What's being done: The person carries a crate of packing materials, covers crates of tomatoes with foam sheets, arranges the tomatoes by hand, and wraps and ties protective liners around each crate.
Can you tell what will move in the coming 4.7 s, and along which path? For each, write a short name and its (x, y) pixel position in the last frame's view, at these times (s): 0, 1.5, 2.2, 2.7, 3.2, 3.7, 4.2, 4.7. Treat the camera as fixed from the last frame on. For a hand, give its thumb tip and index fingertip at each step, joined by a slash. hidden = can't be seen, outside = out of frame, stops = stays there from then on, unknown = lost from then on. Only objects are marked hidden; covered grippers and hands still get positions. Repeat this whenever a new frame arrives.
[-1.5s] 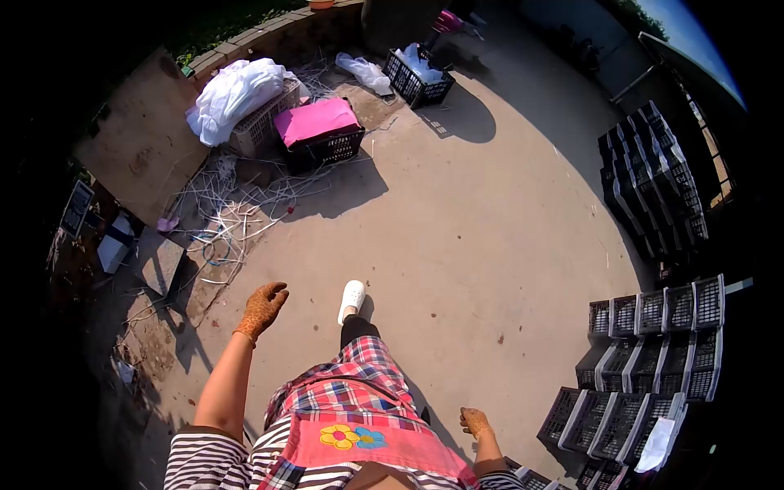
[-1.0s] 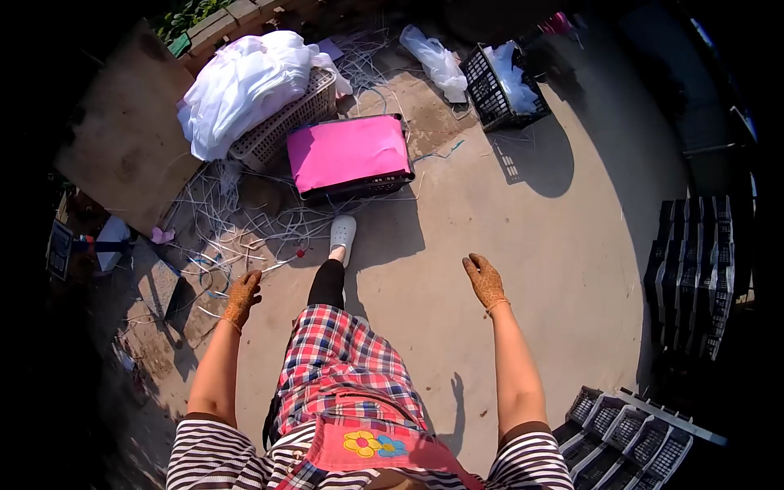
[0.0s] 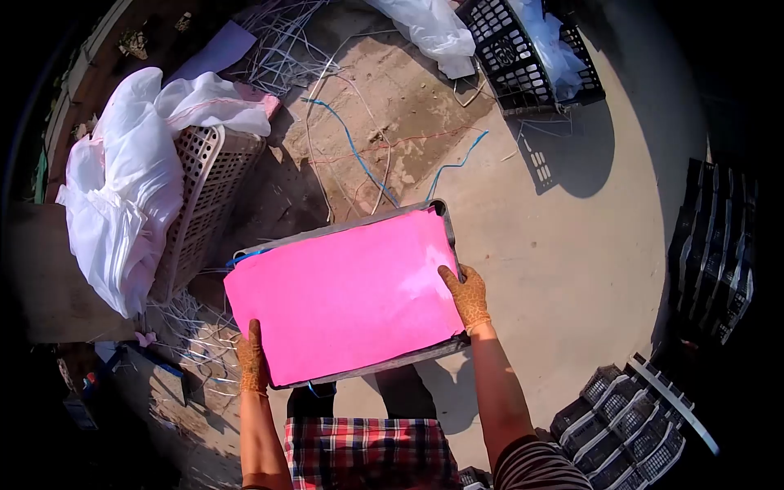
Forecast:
black crate with stack of pink sheets: (345, 295) (696, 355) (689, 363) (686, 357) (684, 352) (686, 334) (682, 306) (677, 296)
left hand: (255, 321)/(264, 323) (717, 340)/(713, 334) (702, 353)/(700, 350) (699, 349)/(697, 347) (695, 343)/(693, 341) (697, 327)/(694, 325) (691, 300)/(688, 299) (687, 293)/(685, 291)
right hand: (437, 270)/(449, 270) (682, 390)/(679, 389) (684, 386)/(682, 384) (681, 378)/(681, 376) (683, 369)/(682, 369) (688, 349)/(687, 347) (687, 316)/(686, 316) (683, 303)/(681, 302)

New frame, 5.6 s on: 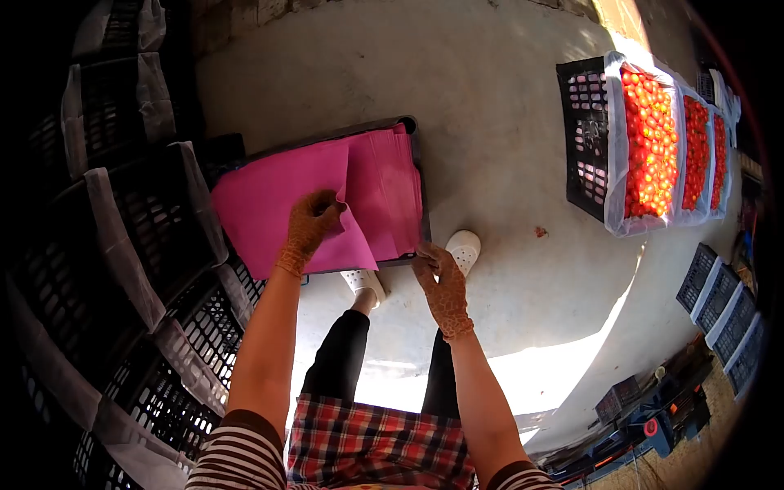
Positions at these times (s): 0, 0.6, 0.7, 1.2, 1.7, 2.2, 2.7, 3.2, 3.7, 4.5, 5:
pink foam sheet: (284, 208) (302, 206) (301, 207) (286, 289) (699, 217) (658, 159) stops
pink foam sheet: hidden hidden hidden (330, 195) (330, 195) (330, 195) (315, 204) (298, 212) (321, 222) (703, 254) (714, 181)
left hand: (345, 207)/(344, 202) (362, 205)/(358, 195) (357, 208)/(354, 200) (240, 320)/(245, 307) (695, 95)/(682, 84) (579, 105)/(556, 91) (388, 211)/(374, 187) (353, 212)/(358, 208) (263, 302)/(286, 288) (719, 181)/(717, 180) (733, 146)/(735, 146)
right hand: (416, 264)/(421, 250) (414, 249)/(420, 240) (403, 240)/(410, 229) (290, 358)/(295, 342) (747, 296)/(742, 279) (658, 230)/(655, 233) (557, 271)/(549, 262) (414, 256)/(425, 231) (347, 275)/(354, 268) (741, 331)/(735, 317) (739, 251)/(735, 243)

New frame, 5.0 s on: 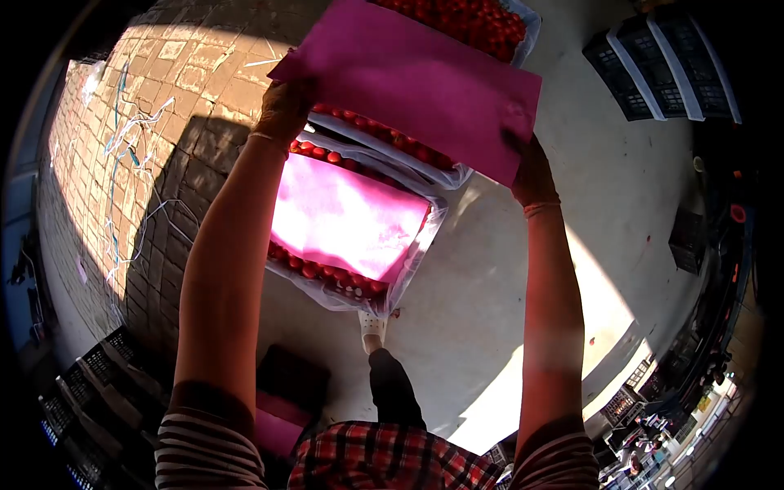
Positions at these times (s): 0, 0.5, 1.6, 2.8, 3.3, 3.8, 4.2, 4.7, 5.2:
pink foam sheet: (416, 86) (399, 88) stops
pink foam sheet: (277, 429) (277, 429) (259, 431) (207, 436) (224, 475) outside outside (245, 448) (152, 180)
left hand: (307, 90)/(311, 78) (260, 397)/(255, 396) (272, 423)/(272, 419) (221, 380)/(231, 359) (205, 308)/(236, 261) (252, 380)/(268, 324) unknown
right hand: (504, 135)/(500, 121) (380, 359)/(383, 351) (290, 435)/(293, 424) unknown

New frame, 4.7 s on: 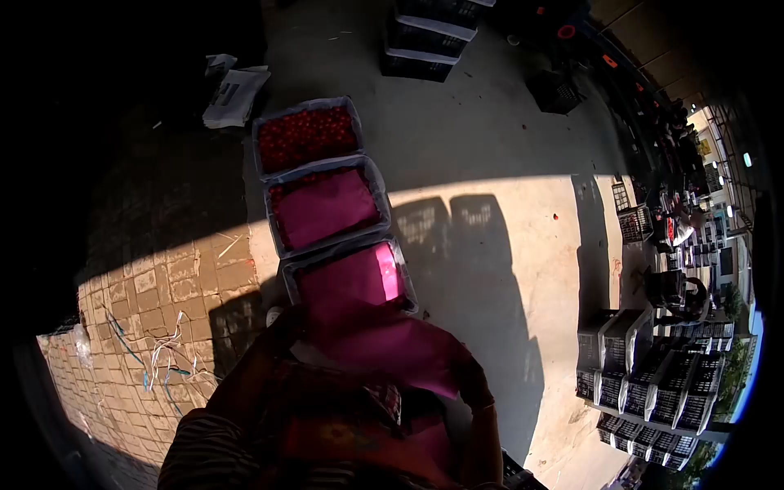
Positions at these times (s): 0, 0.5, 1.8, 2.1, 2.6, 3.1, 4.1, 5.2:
pink foam sheet: (382, 345) (291, 295) (290, 147) stops
white mesh drawstring liner: (307, 137) (307, 137) (307, 137) (307, 137) (307, 137) (295, 143) (303, 175) (301, 151)
left hand: (305, 321)/(309, 309) (220, 280)/(229, 279) (258, 149)/(267, 137) (237, 136)/(234, 139) (242, 134)/(244, 135) (238, 131)/(237, 132) (251, 174)/(247, 179) (258, 165)/(262, 154)
right hand: (445, 368)/(438, 355) (337, 284)/(340, 268) (283, 161)/(290, 151) (302, 140)/(314, 135) (340, 100)/(344, 103) (336, 106)/(341, 108) (345, 155)/(350, 154) (349, 131)/(348, 128)

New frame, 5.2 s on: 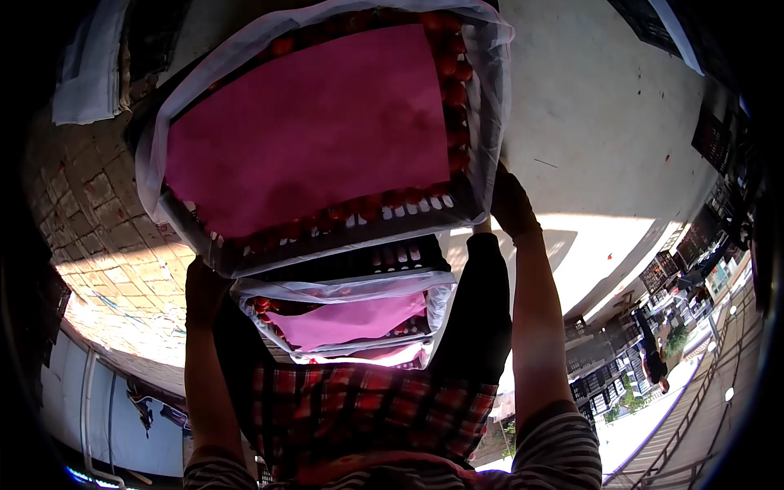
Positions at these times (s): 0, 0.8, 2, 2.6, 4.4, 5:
white mesh drawstring liner: (328, 141) (317, 151) (294, 158) (273, 164) (287, 157) (288, 157)
left hand: (230, 272)/(225, 241) (215, 279)/(214, 274) (128, 237)/(127, 231) (116, 249)/(119, 249) (158, 251)/(154, 236) (164, 277)/(163, 265)
right hand: (479, 188)/(479, 161) (476, 211)/(491, 195) (525, 212)/(536, 206) (129, 274)/(127, 283) (133, 250)/(129, 237) (149, 270)/(146, 242)

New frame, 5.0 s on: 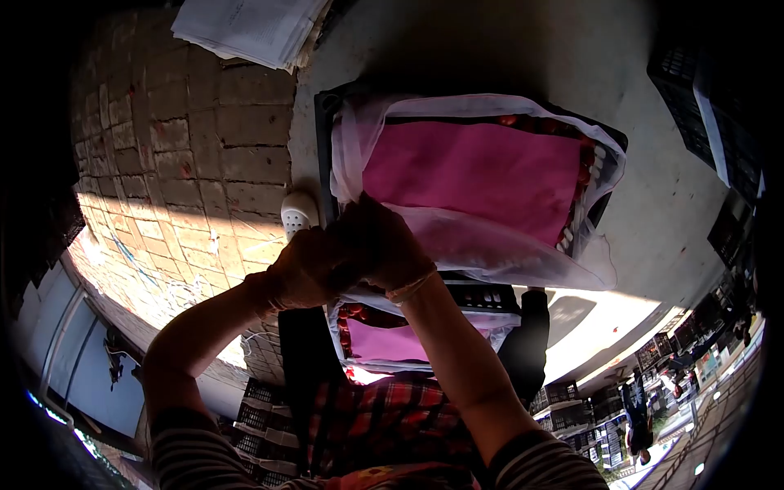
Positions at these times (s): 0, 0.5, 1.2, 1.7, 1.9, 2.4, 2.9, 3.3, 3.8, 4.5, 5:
white mesh drawstring liner: (472, 202) (479, 201) (478, 200) (479, 197) (505, 204) (511, 206) (597, 239) (516, 196) (536, 223) (523, 216) (522, 200)
left hand: (355, 271)/(364, 260) (359, 246)/(364, 222) (357, 253)/(357, 239) (372, 280)/(369, 275) (361, 374)/(354, 369) (543, 330)/(536, 316) (647, 280)/(647, 263) (551, 216)/(547, 210) (367, 207)/(393, 154) (612, 281)/(603, 269) (556, 223)/(545, 214)
right hand: (325, 257)/(330, 227) (349, 217)/(346, 220) (366, 221)/(345, 230) (351, 223)/(349, 215) (367, 216)/(371, 209) (595, 241)/(603, 237) (631, 261)/(630, 260) (591, 280)/(587, 274) (608, 275)/(604, 262) (626, 269)/(612, 257) (607, 278)/(595, 281)

